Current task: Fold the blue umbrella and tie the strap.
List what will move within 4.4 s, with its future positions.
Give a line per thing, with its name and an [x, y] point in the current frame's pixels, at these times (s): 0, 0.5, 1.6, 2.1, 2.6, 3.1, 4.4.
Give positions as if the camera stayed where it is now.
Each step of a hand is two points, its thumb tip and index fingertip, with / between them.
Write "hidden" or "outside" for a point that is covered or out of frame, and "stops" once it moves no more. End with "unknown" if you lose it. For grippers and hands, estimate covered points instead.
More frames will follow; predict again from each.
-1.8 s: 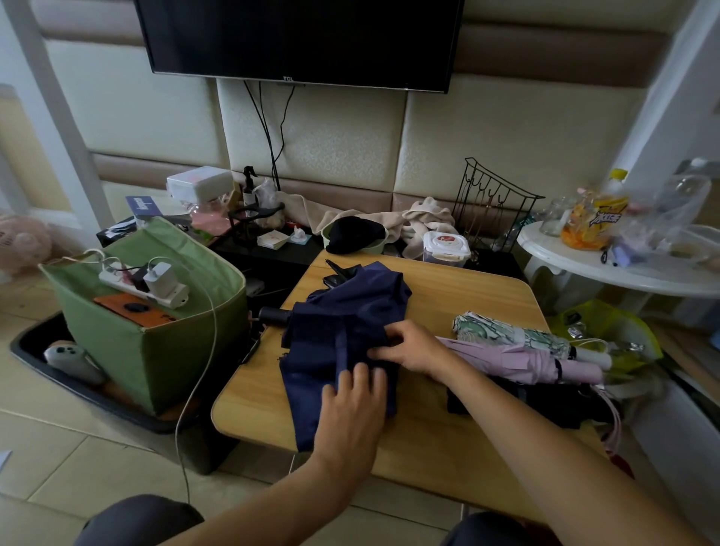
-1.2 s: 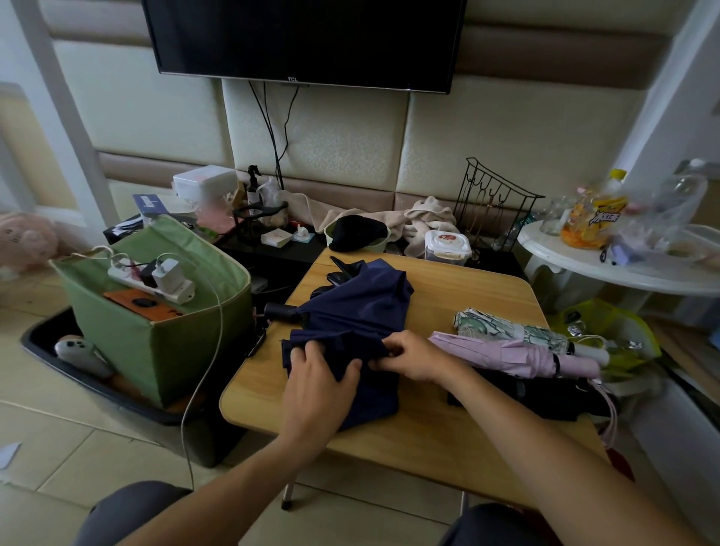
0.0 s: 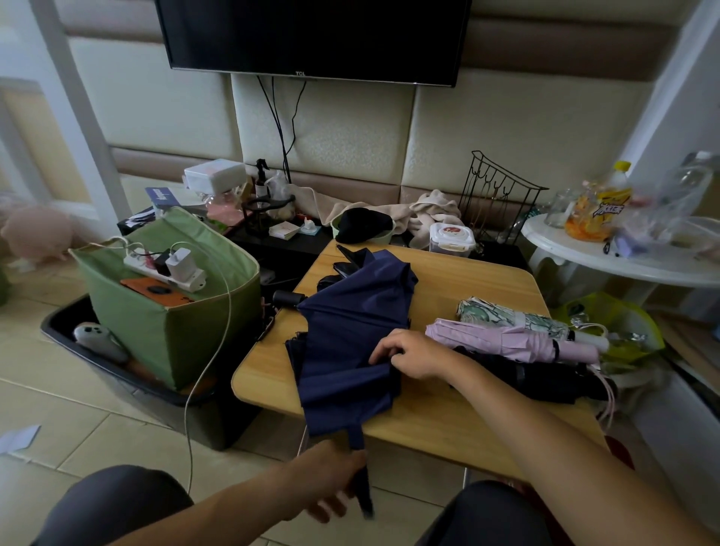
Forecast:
navy blue folding umbrella: [351, 324] [354, 322] [354, 305] [354, 304] [352, 306] [347, 310] [352, 304]
left hand: [372, 451]/[363, 472] [321, 337]/[318, 329] [301, 290]/[308, 309] [318, 325]/[303, 301] [320, 311]/[306, 303] [327, 310]/[314, 306] [308, 302]/[305, 318]
right hand: [396, 355]/[370, 364] [371, 390]/[373, 368] [344, 342]/[352, 317] [342, 375]/[348, 351] [355, 317]/[356, 298] [365, 284]/[366, 278] [321, 358]/[315, 343]

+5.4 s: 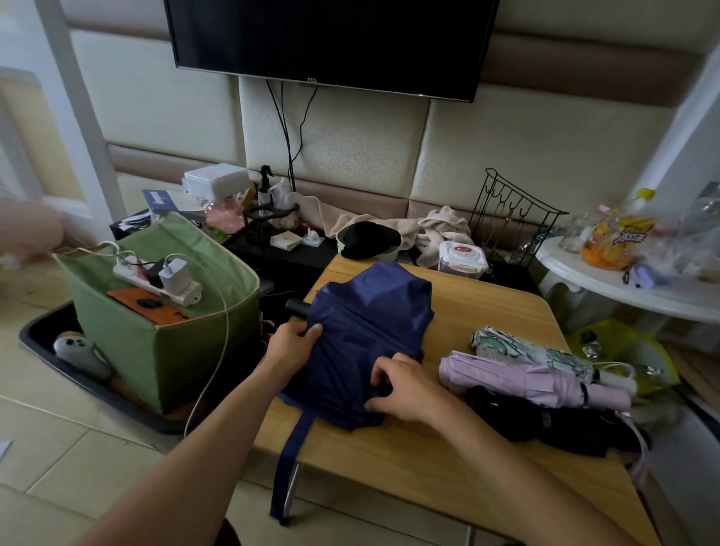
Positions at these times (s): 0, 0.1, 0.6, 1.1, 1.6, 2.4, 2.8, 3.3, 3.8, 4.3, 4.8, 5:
navy blue folding umbrella: [362, 335] [362, 335] [360, 336] [363, 332] [360, 338] [356, 340] [355, 340] [352, 346] [350, 344] [352, 344] [361, 343] [364, 341]
left hand: [320, 325]/[314, 346] [318, 321]/[305, 333] [309, 376]/[286, 373] [360, 377]/[369, 334] [363, 393]/[368, 344] [313, 313]/[308, 320] [332, 345]/[309, 313] [316, 330]/[309, 315] [325, 316]/[320, 334] [329, 338]/[320, 303] [372, 363]/[364, 324] [378, 376]/[364, 325]
right hand: [363, 402]/[373, 381] [362, 398]/[373, 380] [360, 402]/[372, 383] [361, 405]/[371, 384] [393, 297]/[429, 287] [368, 388]/[368, 373] [357, 389]/[368, 375] [355, 413]/[357, 409] [347, 347]/[346, 323] [334, 374]/[356, 320] [383, 343]/[367, 330] [404, 317]/[410, 305]

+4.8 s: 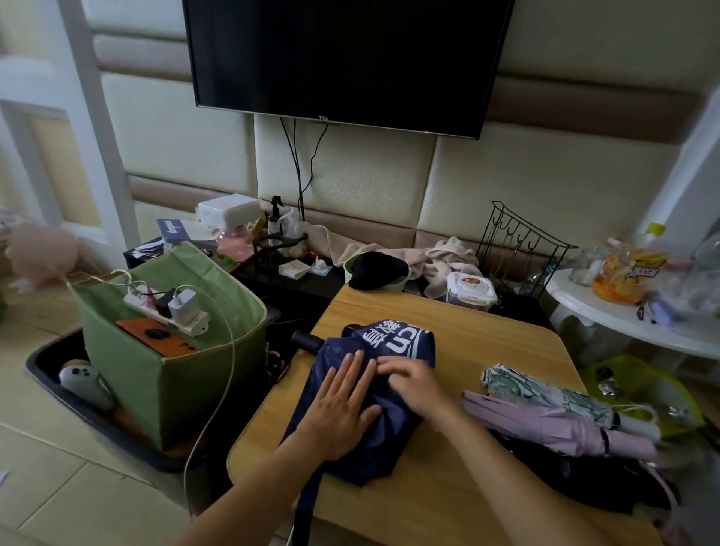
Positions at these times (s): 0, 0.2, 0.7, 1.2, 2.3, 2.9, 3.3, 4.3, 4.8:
navy blue folding umbrella: [369, 381] [372, 378] [371, 377] [353, 392] [352, 399] stops
left hand: [380, 403]/[372, 360] [386, 417]/[372, 361] [372, 406]/[371, 364] [325, 351]/[340, 338] [329, 365]/[319, 347] [315, 387]/[322, 338] [323, 360]/[319, 345] [333, 396]/[332, 344] [322, 386]/[334, 344]
right hand: [391, 380]/[375, 366] [412, 353]/[419, 341] [413, 347]/[414, 352] [383, 414]/[386, 413] [356, 419]/[365, 410] [340, 408]/[349, 392] [341, 420]/[345, 428] [369, 389]/[384, 364] [371, 402]/[383, 379]

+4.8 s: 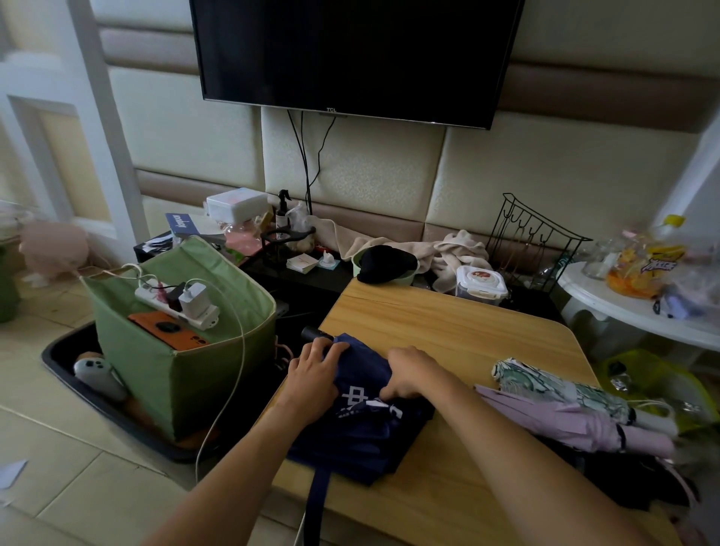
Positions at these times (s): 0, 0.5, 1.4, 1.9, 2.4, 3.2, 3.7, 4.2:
navy blue folding umbrella: [361, 394] [359, 395] [365, 394] [362, 401] [377, 409] [381, 414] [378, 407] [380, 408]
left hand: [332, 379]/[344, 338] [329, 379]/[342, 340] [329, 377]/[346, 338] [334, 380]/[332, 322] [378, 407]/[386, 357] [353, 411]/[354, 386] [352, 396]/[362, 368] [348, 400]/[357, 371]
right hand: [381, 395]/[393, 373] [375, 391]/[387, 369] [373, 385]/[392, 374] [375, 406]/[383, 381] [391, 417]/[383, 379] [396, 407]/[397, 381] [395, 406]/[396, 387] [390, 417]/[396, 388]

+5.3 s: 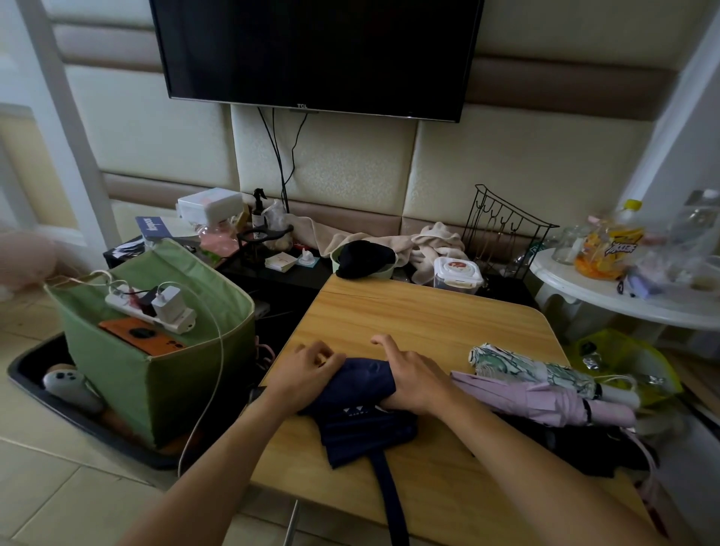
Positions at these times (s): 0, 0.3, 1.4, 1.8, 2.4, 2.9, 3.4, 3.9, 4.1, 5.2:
navy blue folding umbrella: [356, 396] [360, 398] [356, 397] [356, 398] [351, 398] [353, 390] [360, 372] [353, 374] [360, 370] [335, 346]
left hand: [342, 354]/[334, 362] [362, 377]/[357, 368] [373, 410]/[375, 359] [354, 411]/[344, 375] [336, 398]/[342, 367] [348, 411]/[343, 392] [354, 380]/[360, 350] [341, 378]/[342, 360] [348, 371]/[350, 354] [343, 365]/[330, 349]
right hand: [376, 398]/[370, 340] [376, 398]/[372, 345] [372, 402]/[370, 345] [369, 405]/[359, 352] [367, 418]/[367, 398] [367, 384]/[367, 369] [373, 400]/[372, 373] [362, 402]/[364, 360] [371, 395]/[375, 375] [384, 342]/[361, 365]

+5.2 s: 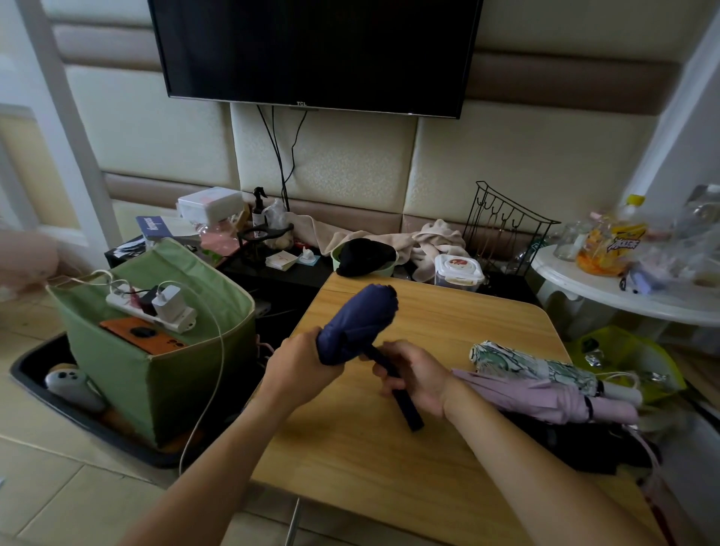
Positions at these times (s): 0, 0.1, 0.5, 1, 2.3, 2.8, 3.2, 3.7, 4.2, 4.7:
navy blue folding umbrella: [335, 344] [333, 344] [324, 349] [341, 377] [342, 368] [333, 371] [337, 369] [345, 373] [353, 370] [394, 374]
left hand: [343, 363]/[330, 347] [344, 361]/[325, 348] [341, 360]/[315, 342] [340, 377]/[339, 343] [363, 362]/[363, 371] [349, 361]/[344, 369] [350, 373]/[335, 341] [348, 370]/[345, 329] [358, 376]/[344, 333] [396, 383]/[388, 344]
right hand: [384, 340]/[361, 363] [377, 347]/[365, 366] [372, 343]/[365, 370] [350, 324]/[368, 360] [378, 362]/[374, 380] [375, 359]/[372, 380] [369, 351]/[363, 371] [381, 343]/[375, 359] [376, 336]/[373, 356] [366, 335]/[370, 351]

